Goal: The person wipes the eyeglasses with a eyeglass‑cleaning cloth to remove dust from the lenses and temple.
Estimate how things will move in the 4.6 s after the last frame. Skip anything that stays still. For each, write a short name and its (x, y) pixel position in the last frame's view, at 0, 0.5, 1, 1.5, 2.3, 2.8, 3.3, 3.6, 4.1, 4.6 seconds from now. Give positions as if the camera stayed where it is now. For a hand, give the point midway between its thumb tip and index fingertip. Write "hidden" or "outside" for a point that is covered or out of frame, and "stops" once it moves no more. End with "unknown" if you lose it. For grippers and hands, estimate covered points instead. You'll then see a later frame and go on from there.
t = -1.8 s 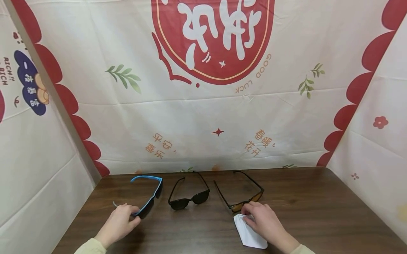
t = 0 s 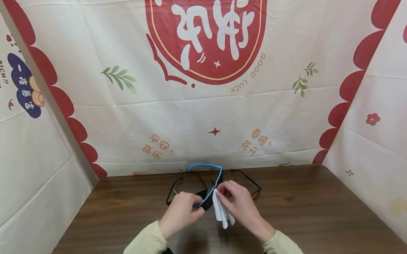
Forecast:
blue-framed sunglasses: (214, 188) (213, 186) (213, 180) (214, 182) (214, 179) (213, 177) (215, 179) stops
white cleaning cloth: (221, 210) (217, 206) (213, 211) (220, 201) (215, 208) (215, 206) (219, 199) (213, 207) (216, 208) (227, 192)
left hand: (207, 210) (211, 207) (210, 201) (211, 202) (210, 201) (209, 199) (210, 201) (209, 200) (209, 200) (208, 203)
right hand: (224, 193) (220, 193) (216, 200) (223, 187) (214, 195) (220, 192) (222, 185) (214, 191) (218, 195) (234, 178)

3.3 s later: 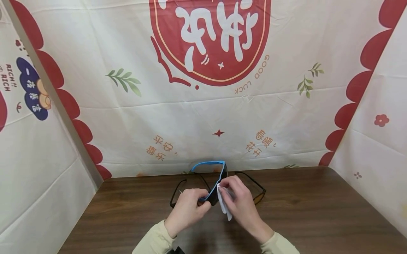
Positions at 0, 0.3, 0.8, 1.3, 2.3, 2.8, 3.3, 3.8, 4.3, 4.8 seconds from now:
blue-framed sunglasses: (219, 181) (219, 180) (218, 180) (220, 182) (217, 180) (219, 184) (217, 180) (217, 182) (216, 182) (210, 175)
white cleaning cloth: (224, 202) (218, 209) (220, 211) (232, 195) (229, 191) (235, 184) (227, 192) (232, 189) (226, 191) (225, 197)
left hand: (214, 204) (213, 203) (214, 202) (212, 206) (211, 203) (212, 206) (211, 202) (209, 205) (209, 205) (203, 198)
right hand: (226, 187) (218, 194) (222, 197) (238, 180) (231, 179) (237, 171) (229, 179) (235, 175) (227, 178) (229, 185)

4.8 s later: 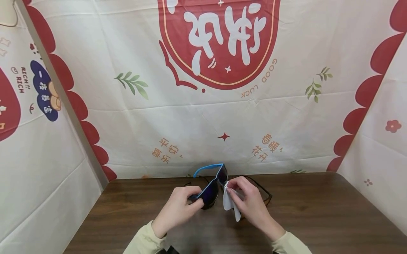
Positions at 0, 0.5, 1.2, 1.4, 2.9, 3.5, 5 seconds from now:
blue-framed sunglasses: (216, 179) (212, 172) (221, 167) (221, 168) (222, 180) (221, 175) (222, 180)
white cleaning cloth: (230, 201) (227, 207) (217, 204) (217, 198) (219, 198) (213, 190) (212, 200)
left hand: (209, 202) (209, 186) (211, 177) (212, 178) (216, 199) (218, 201) (217, 202)
right hand: (234, 189) (230, 194) (225, 190) (226, 185) (226, 183) (220, 181) (215, 194)

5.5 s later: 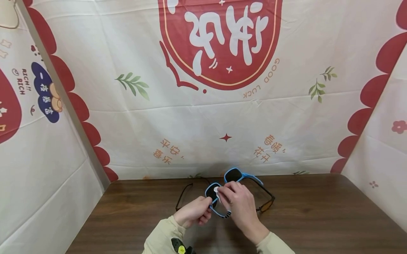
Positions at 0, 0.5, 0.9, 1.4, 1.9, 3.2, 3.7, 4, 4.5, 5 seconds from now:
blue-framed sunglasses: (225, 183) (227, 182) (226, 183) (227, 183) (227, 186) (226, 194) (228, 197) stops
white cleaning cloth: (218, 193) (216, 195) (217, 203) (218, 193) (218, 203) (236, 199) (240, 190) (243, 196) (238, 197) (243, 203)
left hand: (216, 207) (218, 207) (218, 205) (219, 209) (218, 207) (217, 212) (219, 215) stops
right hand: (224, 192) (220, 191) (218, 199) (225, 191) (224, 199) (238, 187) (248, 188) (248, 185) (239, 188) (244, 192)

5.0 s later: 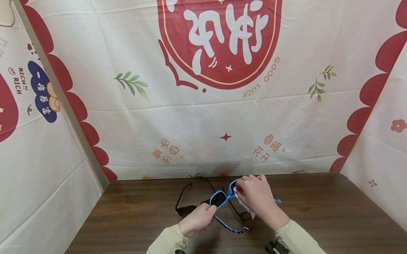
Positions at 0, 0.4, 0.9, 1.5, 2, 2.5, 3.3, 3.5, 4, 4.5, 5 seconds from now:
blue-framed sunglasses: (228, 197) (228, 197) (228, 195) (227, 198) (228, 198) (226, 197) (225, 196) (224, 196) (223, 194) (219, 191) (209, 185)
white cleaning cloth: (243, 202) (246, 200) (240, 195) (243, 202) (244, 199) (236, 197) (241, 198) (238, 197) (240, 198) (231, 196) (235, 190)
left hand: (219, 215) (220, 216) (220, 214) (219, 216) (220, 217) (219, 216) (218, 217) (218, 217) (216, 216) (214, 213) (203, 208)
right hand: (244, 191) (250, 187) (242, 184) (246, 190) (248, 186) (238, 189) (246, 185) (240, 186) (243, 186) (236, 186) (242, 179)

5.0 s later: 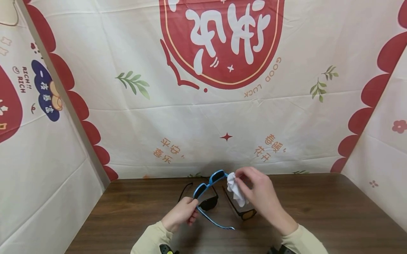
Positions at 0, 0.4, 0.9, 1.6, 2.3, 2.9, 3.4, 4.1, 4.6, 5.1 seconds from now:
blue-framed sunglasses: (209, 184) (198, 178) (198, 176) (208, 184) (208, 186) (197, 180) (196, 181) (212, 183) (201, 177) (195, 176)
white cleaning cloth: (236, 190) (255, 177) (245, 197) (241, 193) (239, 195) (238, 208) (237, 206) (239, 188) (240, 199) (241, 210)
left hand: (204, 207) (194, 200) (194, 198) (199, 205) (198, 205) (189, 199) (188, 200) (201, 202) (195, 196) (189, 194)
right hand: (242, 178) (262, 168) (251, 184) (244, 181) (241, 185) (240, 197) (239, 194) (244, 178) (243, 189) (244, 199)

